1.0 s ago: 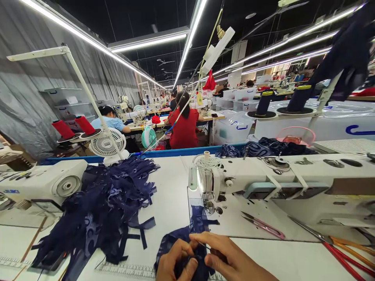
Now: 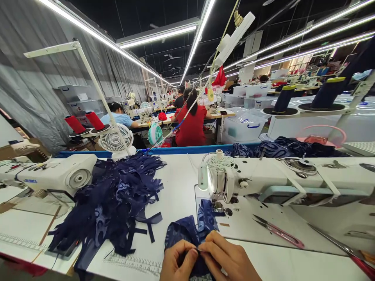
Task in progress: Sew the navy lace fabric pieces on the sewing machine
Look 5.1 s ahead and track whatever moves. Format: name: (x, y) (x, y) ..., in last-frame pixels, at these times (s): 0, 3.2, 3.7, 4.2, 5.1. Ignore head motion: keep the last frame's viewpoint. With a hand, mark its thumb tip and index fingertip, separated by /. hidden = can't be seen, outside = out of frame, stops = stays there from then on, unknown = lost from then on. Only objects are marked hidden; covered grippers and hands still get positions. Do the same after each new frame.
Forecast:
navy lace bra piece: (191, 238) (215, 266) (225, 268) (211, 226) (209, 225)
left hand: (195, 248)/(196, 259) (189, 272)/outside (181, 266)/(179, 254) (214, 278)/(208, 248) (199, 229)/(205, 224)

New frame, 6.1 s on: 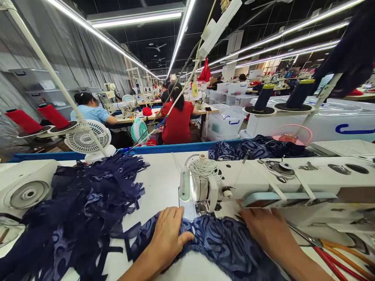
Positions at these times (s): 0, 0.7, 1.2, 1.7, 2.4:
navy lace bra piece: (197, 233) (198, 252) (190, 233) (175, 261) (171, 260)
left hand: (188, 232)/(185, 214) (197, 252)/(195, 247) (172, 225)/(180, 227) (152, 273)/(166, 273) (165, 263)/(170, 269)
right hand: (245, 211)/(240, 213) (206, 239)/(202, 243) (224, 240)/(215, 238) (215, 262)/(204, 260) unknown

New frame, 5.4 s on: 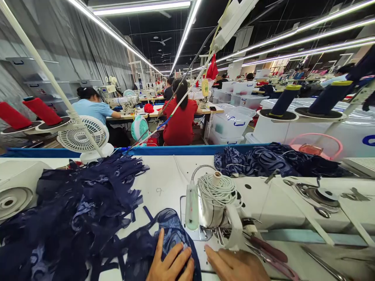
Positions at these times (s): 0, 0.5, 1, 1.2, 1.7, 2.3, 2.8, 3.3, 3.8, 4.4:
navy lace bra piece: (170, 246) (165, 246) (170, 247) (172, 243) (173, 240) (174, 241) (174, 240) (173, 239) (172, 234) (171, 227)
left hand: (190, 263)/(193, 263) (200, 275)/(195, 256) (201, 263)/(202, 246) (200, 257)/(204, 245) (199, 253)/(201, 247) (200, 251)/(207, 253) (200, 245)/(205, 247) (197, 249)/(206, 251) (196, 242)/(202, 247) (191, 233)/(202, 230)

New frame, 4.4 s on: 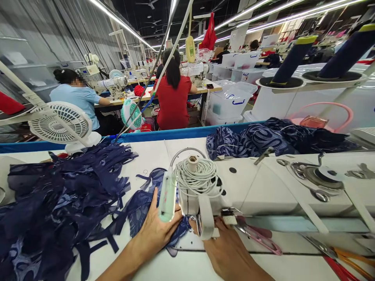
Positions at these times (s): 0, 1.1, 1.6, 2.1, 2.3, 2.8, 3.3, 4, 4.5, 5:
navy lace bra piece: (155, 212) (151, 267) outside outside (180, 265) (186, 258) (192, 256) (190, 260) (185, 258) (185, 260)
left hand: (175, 217)/(187, 213) outside/(165, 275) outside outside outside outside/(195, 276) (203, 280)/(195, 250) outside/(192, 257) outside/(194, 270) outside/(196, 273)
right hand: (209, 235)/(192, 223) outside/(177, 272) outside outside outside (205, 273)/(189, 264) (209, 263)/(195, 263) (208, 260)/(194, 251) (183, 235)/(190, 241) (187, 235)/(194, 237)

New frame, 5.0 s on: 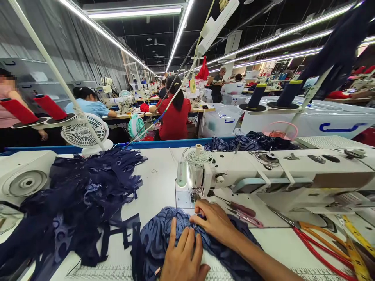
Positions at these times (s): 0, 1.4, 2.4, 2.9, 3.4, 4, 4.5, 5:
left hand: (213, 260)/(202, 236) (181, 235)/(191, 221) (192, 223)/(191, 218) (188, 214)/(190, 216) (187, 220)/(191, 219) (187, 219)/(189, 221) (185, 210)/(183, 215) (181, 215)/(188, 211)
right hand: (194, 214)/(199, 215) (206, 246)/(201, 216) (208, 243)/(195, 244) (208, 243)/(197, 243) (199, 224)/(196, 221) (200, 215)/(200, 220) (204, 213)/(200, 212) (200, 213)/(197, 210)

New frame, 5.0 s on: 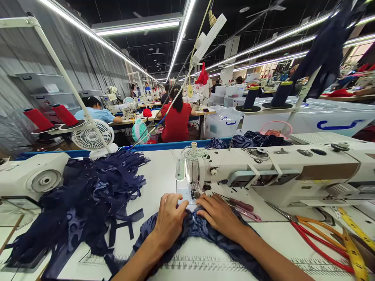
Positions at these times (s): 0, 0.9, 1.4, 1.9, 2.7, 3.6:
navy lace bra piece: (192, 222) (194, 225) (194, 222) (194, 221) (196, 217) (198, 217)
left hand: (182, 210)/(188, 205) (203, 246)/(206, 238) (201, 241)/(205, 238) (204, 258)/(202, 236) (198, 266)/(190, 232) (173, 205)/(173, 207)

